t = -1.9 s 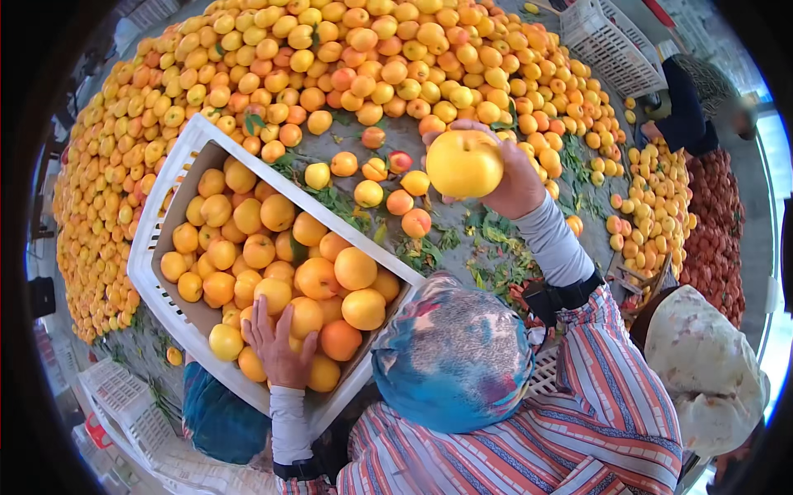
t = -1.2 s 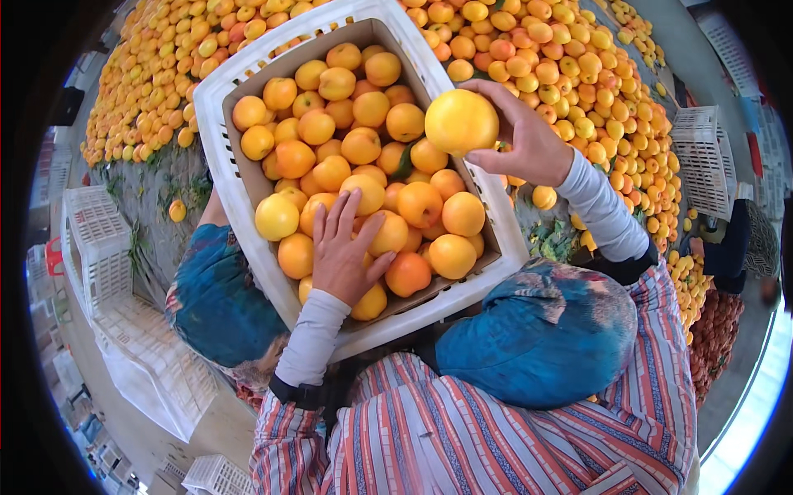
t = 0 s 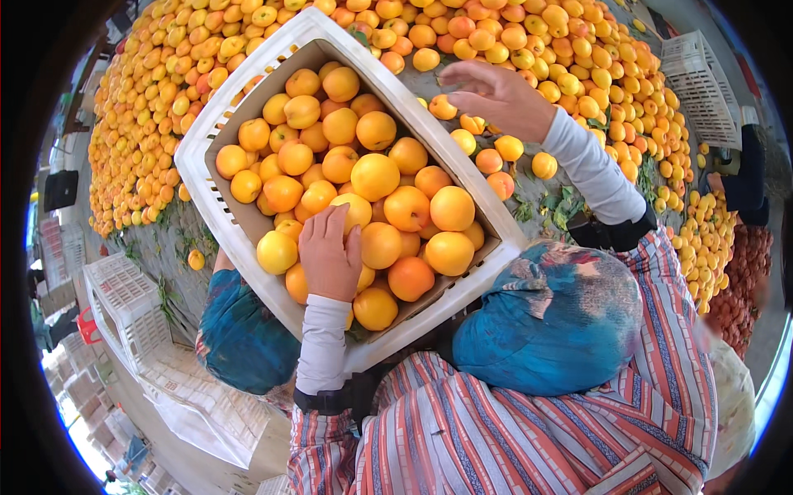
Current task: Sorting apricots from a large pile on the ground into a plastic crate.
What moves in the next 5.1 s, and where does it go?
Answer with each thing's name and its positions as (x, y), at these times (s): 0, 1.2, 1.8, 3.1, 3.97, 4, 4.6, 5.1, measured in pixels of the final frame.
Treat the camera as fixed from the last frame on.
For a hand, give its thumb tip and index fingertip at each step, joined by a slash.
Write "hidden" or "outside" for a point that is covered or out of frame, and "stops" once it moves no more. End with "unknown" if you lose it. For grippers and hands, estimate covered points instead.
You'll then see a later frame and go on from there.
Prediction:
golden apricot: hidden (612, 226) (532, 180) (411, 168) stops
red-blushed orange apricot: hidden (633, 241) (633, 241) (633, 241) (636, 195) (638, 190) (448, 219) (396, 271)
left hand: (357, 230)/(347, 208) (317, 208)/(308, 195) (474, 240)/(437, 171) (401, 179)/(376, 130) (395, 173)/(374, 132) (394, 170)/(375, 130) (441, 194)/(430, 128) (419, 259)/(380, 178)
right hand: (454, 99)/(447, 80) (624, 228)/(611, 225) (566, 142)/(523, 168) (566, 230)/(562, 230) (655, 200)/(632, 181) (657, 192)/(631, 172) (537, 144)/(509, 149) (439, 289)/(402, 181)

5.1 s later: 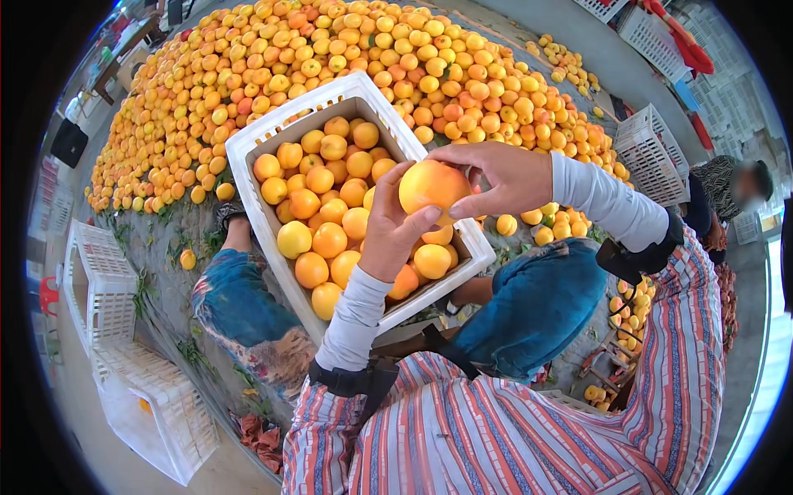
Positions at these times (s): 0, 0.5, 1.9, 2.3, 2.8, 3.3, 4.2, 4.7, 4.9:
red-blushed orange apricot: (434, 192) (370, 199) (377, 173) (383, 171) (391, 168) (401, 165) stops
yellow-orange apricot: (564, 255) (564, 255) (564, 255) (545, 241) (546, 233) (512, 159) (327, 167) (375, 150) (374, 149)
left hand: (440, 205)/(415, 166) (387, 209)/(356, 178) (388, 173)/(370, 155) unknown
right hand: (456, 215)/(432, 163) (515, 154)/(509, 151) (502, 279)/(501, 278) (547, 247)/(551, 251) (534, 241)/(555, 234) (529, 169)/(506, 151) (517, 210)/(504, 210) (513, 228)/(503, 230) (512, 230)/(502, 233)

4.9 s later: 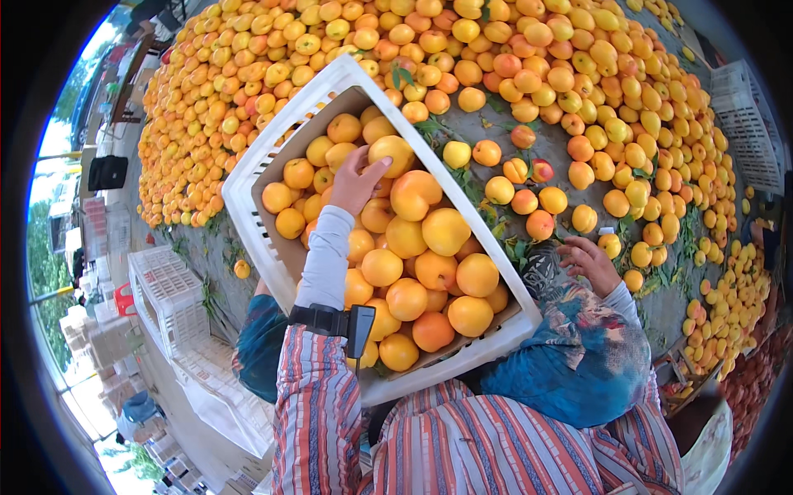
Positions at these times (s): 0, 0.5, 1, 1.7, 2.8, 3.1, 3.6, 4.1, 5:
yellow-orange apricot: (390, 156) (365, 160) (373, 159) (388, 157) stops
lobed yellow apricot: hidden (609, 168) (602, 159) (607, 178) outside hidden hidden hidden hidden
pale yellow apricot: hidden hidden hidden hidden hidden hidden (615, 130) (615, 130) (583, 118)
left hand: (386, 161)/(373, 152) (381, 154)/(368, 141) (372, 155)/(358, 136) (440, 180)/(458, 167) outside (302, 477)/(301, 469) (227, 326)/(222, 310) (297, 260)/(297, 245) (321, 233)/(323, 216)
right hand: (576, 248)/(566, 240) (561, 245)/(560, 233) (591, 173)/(595, 153) (588, 215)/(594, 133) (586, 111)/(588, 109) (590, 201)/(597, 198) (556, 279)/(559, 266) (573, 205)/(577, 196) (578, 132)/(585, 111)

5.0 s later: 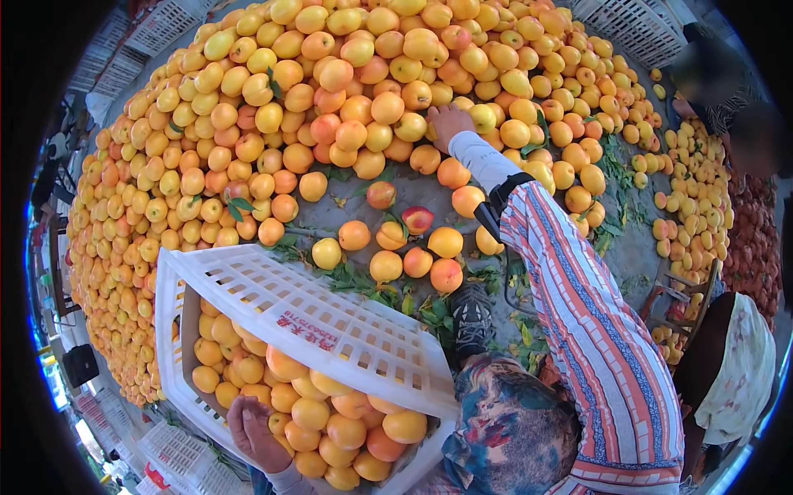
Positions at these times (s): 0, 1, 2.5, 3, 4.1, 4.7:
pale yellow apricot: (439, 126) (257, 445) (262, 365) stops
orange apricot: hidden hidden hidden (454, 109) (353, 140) (287, 395)
left hand: (245, 414)/(239, 397) (266, 428)/(253, 398) (265, 374)/(252, 355) (251, 378)/(251, 359) (239, 389)/(236, 374) (319, 407)/(260, 372)
right hand: (441, 144)/(439, 115) (372, 349)/(321, 305) (425, 214)/(427, 201) (441, 113)/(449, 101) (361, 116)/(344, 139) (290, 394)/(297, 351)

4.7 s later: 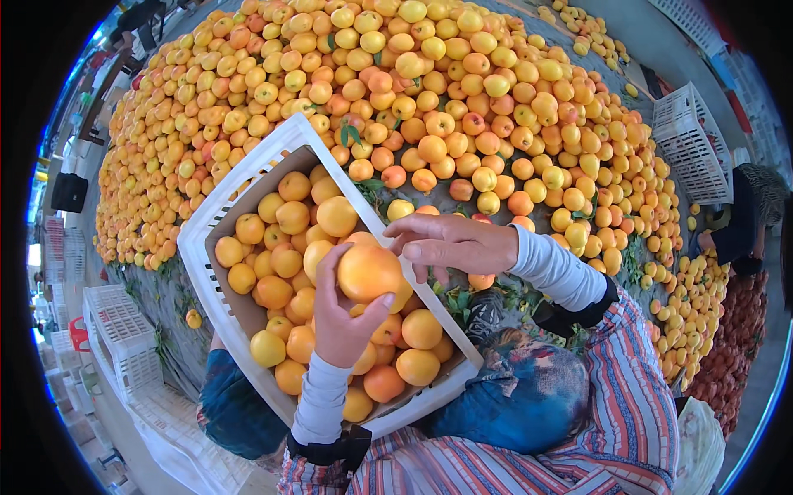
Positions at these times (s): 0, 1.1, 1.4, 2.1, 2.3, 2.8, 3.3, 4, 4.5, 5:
orange apricot: (369, 273) (224, 308) (226, 302) (262, 303) (262, 296) (270, 300) (268, 301) (261, 301) (188, 409) outside
left hand: (394, 295)/(356, 244) (222, 308)/(215, 294) (237, 303)/(217, 290) (183, 331)/(179, 317) (185, 338)/(183, 323) (196, 334)/(193, 320) (202, 331)/(201, 318) (206, 332)/(203, 317) (193, 417)/(182, 402) outside
right hand: (413, 254)/(397, 244) (440, 226)/(429, 221) (305, 247)/(307, 227) (252, 294)/(263, 297) (254, 296)/(267, 291) (270, 305)/(280, 277) (264, 317)/(268, 275) (258, 312)/(263, 276) (205, 288)/(169, 248) outside

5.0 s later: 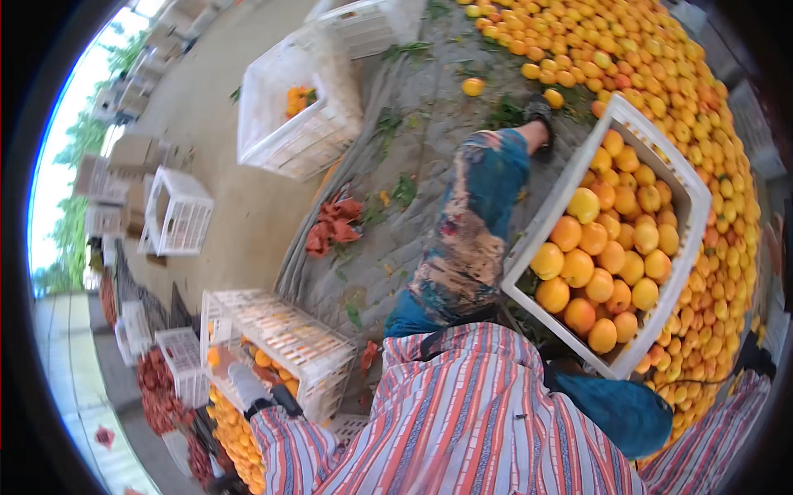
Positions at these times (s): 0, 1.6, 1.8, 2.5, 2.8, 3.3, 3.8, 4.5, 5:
light yellow apricot: hidden (701, 255) (718, 259) (654, 213) (599, 184) (583, 185) (591, 184) hidden hidden
left hand: (223, 336)/(220, 343) (585, 156)/(583, 128) (634, 189)/(633, 172) (598, 135)/(590, 116) (571, 125)/(568, 116) (576, 132)/(577, 127) (589, 172)/(598, 165) (566, 173)/(575, 159) (578, 163)/(577, 154)
right hand: (767, 233)/(775, 221) (697, 262)/(705, 253) (724, 269)/(717, 246) (662, 214)/(656, 206) (609, 183)/(603, 188) (582, 185)/(596, 181) (603, 189)/(607, 187) (628, 355)/(617, 357) (616, 362)/(613, 360)

